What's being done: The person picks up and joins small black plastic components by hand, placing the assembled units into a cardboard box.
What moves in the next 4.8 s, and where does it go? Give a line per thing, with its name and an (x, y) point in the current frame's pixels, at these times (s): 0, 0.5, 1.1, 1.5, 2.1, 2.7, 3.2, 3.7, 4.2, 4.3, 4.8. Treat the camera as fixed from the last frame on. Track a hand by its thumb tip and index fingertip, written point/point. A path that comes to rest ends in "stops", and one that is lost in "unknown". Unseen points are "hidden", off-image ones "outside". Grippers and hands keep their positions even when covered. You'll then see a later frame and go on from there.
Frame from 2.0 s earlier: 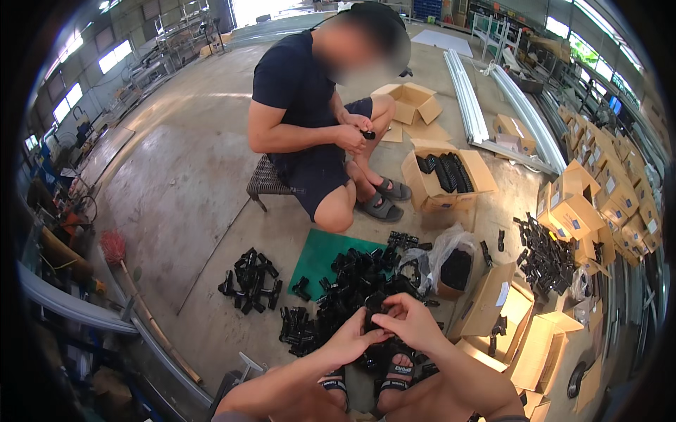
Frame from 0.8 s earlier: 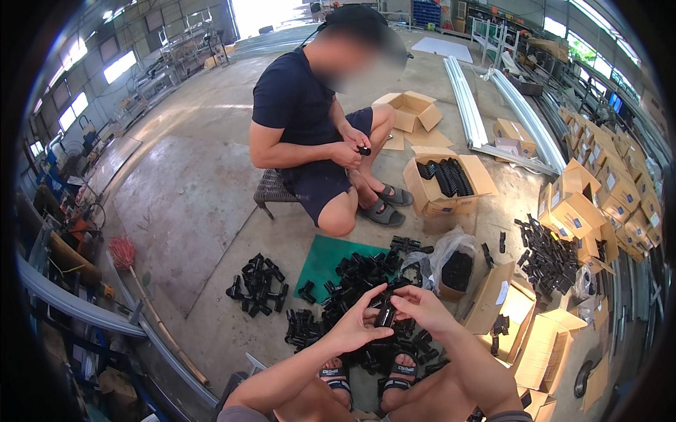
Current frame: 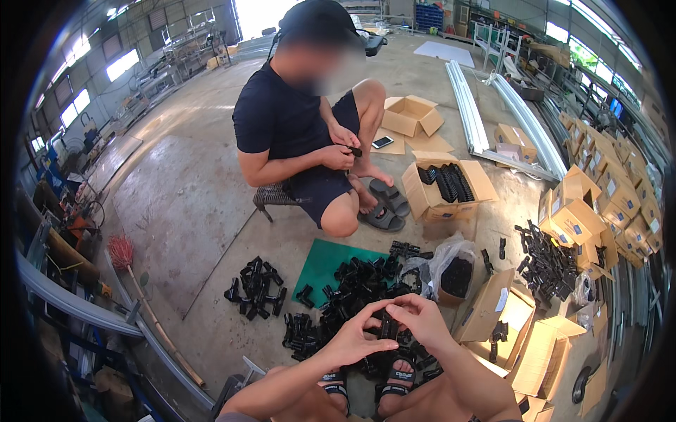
black plastic pipe joint: (389, 323) (387, 325) (388, 324) (385, 328) (371, 332) (352, 309) (350, 268) (348, 311) (371, 334) stops
left hand: (393, 343)/(390, 302) (393, 343)/(388, 303) (389, 343)/(388, 304) (389, 344)/(383, 305) (375, 349)/(370, 312) (354, 323)/(356, 295) (355, 281)/(350, 255) (352, 327)/(359, 294) (367, 351)/(375, 303) (369, 349)/(375, 303) (362, 347)/(370, 303)
right hand: (391, 307)/(389, 304) (386, 309)/(387, 306) (387, 308)/(388, 307) (383, 310)/(387, 309) (470, 270)/(467, 272) (452, 292)/(455, 289) (461, 280)/(461, 280) (428, 275)/(428, 270) (384, 325)/(386, 316) (386, 331)/(387, 324) (372, 338)/(372, 335)

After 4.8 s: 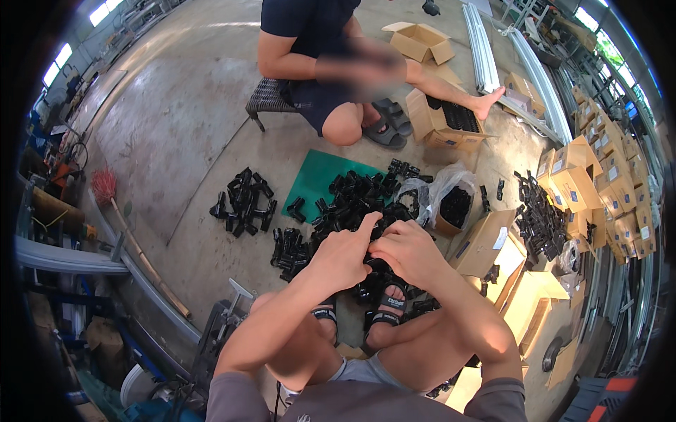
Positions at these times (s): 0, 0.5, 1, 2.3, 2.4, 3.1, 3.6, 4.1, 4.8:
black plastic pipe joint: (373, 251) (369, 239) (350, 204) (360, 194) (368, 194) (382, 206) (387, 209) stops
left hand: (363, 267)/(376, 216) (370, 258)/(362, 229) (353, 224)/(339, 207) (363, 214)/(349, 199) (369, 216)/(356, 200) (384, 235)/(366, 212) (391, 236)/(372, 214) stops
right hand: (377, 256)/(377, 253) (401, 227)/(398, 219) (438, 198)/(437, 196) (413, 179)/(409, 175) (412, 179)/(404, 175) (402, 220)/(401, 208) (405, 218)/(404, 212) (404, 222)/(406, 217) (405, 222)/(411, 219)

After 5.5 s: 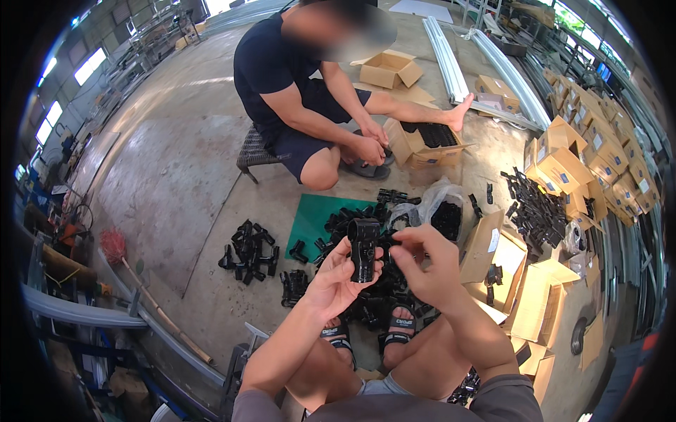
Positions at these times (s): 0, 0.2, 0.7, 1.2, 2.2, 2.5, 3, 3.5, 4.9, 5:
black plastic pipe joint: (363, 248) (368, 251) (369, 252) (405, 274) (490, 274) (491, 275) hidden hidden hidden hidden
black plastic pipe joint: hidden hidden hidden hidden hidden hidden (496, 274) (397, 261) (379, 255) (376, 253)
left hand: (347, 264)/(360, 238) (357, 266)/(360, 243) (368, 271)/(357, 248) (393, 295)/(383, 261) (358, 268)/(349, 252) (365, 273)/(361, 256) (372, 282)/(371, 262) (398, 269)/(400, 239) (386, 272)/(381, 252) (382, 267)/(374, 246)
right hand: (395, 247)/(396, 238) (383, 263)/(385, 248) (388, 259)/(390, 251) (412, 262)/(410, 250) (478, 285)/(487, 281) (479, 286)/(487, 284) (495, 276)/(498, 279) (403, 250)/(401, 253) (387, 237)/(393, 245) (387, 238)/(391, 246)

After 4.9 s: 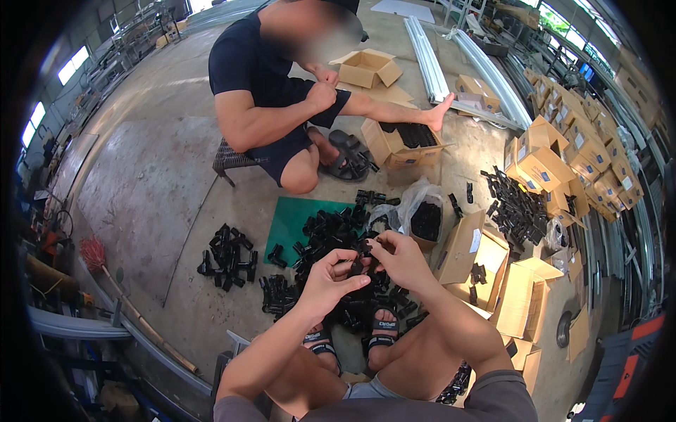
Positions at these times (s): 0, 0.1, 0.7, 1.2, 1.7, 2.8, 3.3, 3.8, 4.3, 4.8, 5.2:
black plastic pipe joint: (359, 262) (356, 260) (356, 261) (355, 274) (326, 259) (340, 259) (352, 274) (346, 273) (343, 271) (343, 267) (344, 261)
left hand: (367, 279)/(361, 258) (363, 274)/(354, 253) (364, 284)/(354, 253) (364, 293)/(353, 250) (331, 268)/(313, 238) (341, 279)/(344, 240) (348, 288)/(351, 239) (341, 289)/(339, 255) (341, 291)/(336, 257) (344, 284)/(332, 264) (346, 278)/(333, 261)
right hand: (367, 242)/(374, 250) (368, 244)/(372, 252) (367, 260)/(361, 235) (365, 263)/(359, 244) (431, 225)/(431, 223) (412, 221)/(412, 213) (357, 272)/(353, 266) (351, 280)/(348, 274) (349, 281)/(346, 274) (359, 256)/(355, 242) (359, 251)/(351, 240)

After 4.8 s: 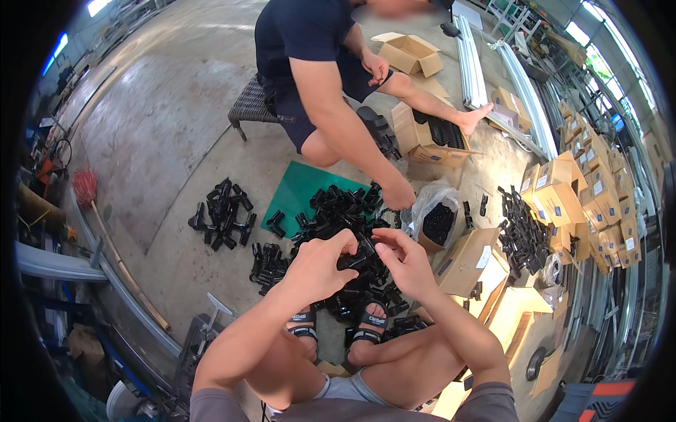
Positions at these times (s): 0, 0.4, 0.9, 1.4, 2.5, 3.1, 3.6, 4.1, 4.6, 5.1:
black plastic pipe joint: (357, 256) (360, 251) (350, 249) (320, 230) (322, 229) (344, 231) (342, 229) (355, 231) (368, 241) (364, 244)
left hand: (354, 275)/(347, 251) (359, 270)/(349, 248) (352, 269)/(340, 247) (327, 244)/(311, 223) (330, 244)/(317, 220) (349, 247)/(334, 224) (352, 240)/(337, 222) (354, 252)/(337, 230) (373, 266)/(355, 240) (363, 267)/(347, 241)
right hand: (377, 248)/(375, 232) (379, 243)/(372, 228) (370, 243)/(361, 226) (384, 237)/(386, 234) (385, 212)/(384, 207) (537, 146)/(529, 141) (504, 86)/(493, 84) (396, 231)/(392, 218) (382, 250)/(382, 238) (383, 252)/(379, 238)

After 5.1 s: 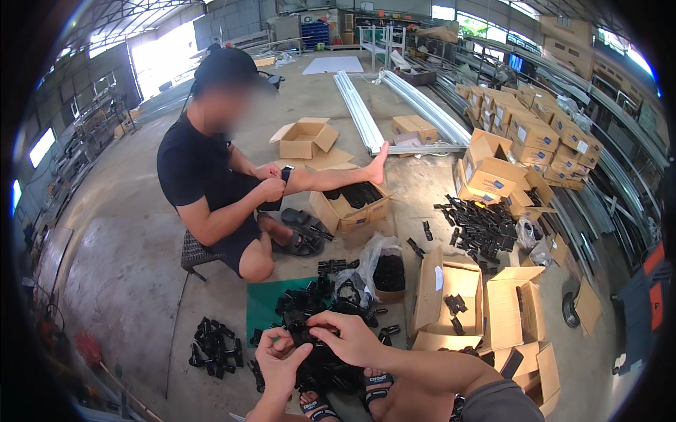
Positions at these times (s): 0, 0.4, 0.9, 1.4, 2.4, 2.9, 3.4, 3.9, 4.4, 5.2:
black plastic pipe joint: (299, 331) (301, 332) (299, 332) (303, 329) (308, 334) (305, 333) (311, 331) (297, 338) (290, 333) (334, 346)
left hand: (309, 348)/(287, 334) (308, 348)/(286, 335) (309, 348)/(287, 336) (312, 347)/(295, 335) (315, 353)/(297, 339) (315, 352)/(296, 338) (319, 350)/(297, 336) (307, 354)/(285, 339) (297, 349)/(276, 332) (337, 368)/(323, 338)
right hand: (314, 332)/(309, 322) (314, 333)/(310, 325) (314, 332)/(311, 326) (319, 332)/(318, 329) (322, 340)/(328, 347) (318, 336)/(318, 333) (322, 336)/(323, 333) (311, 341)/(310, 331) (301, 339)/(303, 329) (343, 324)/(351, 325)

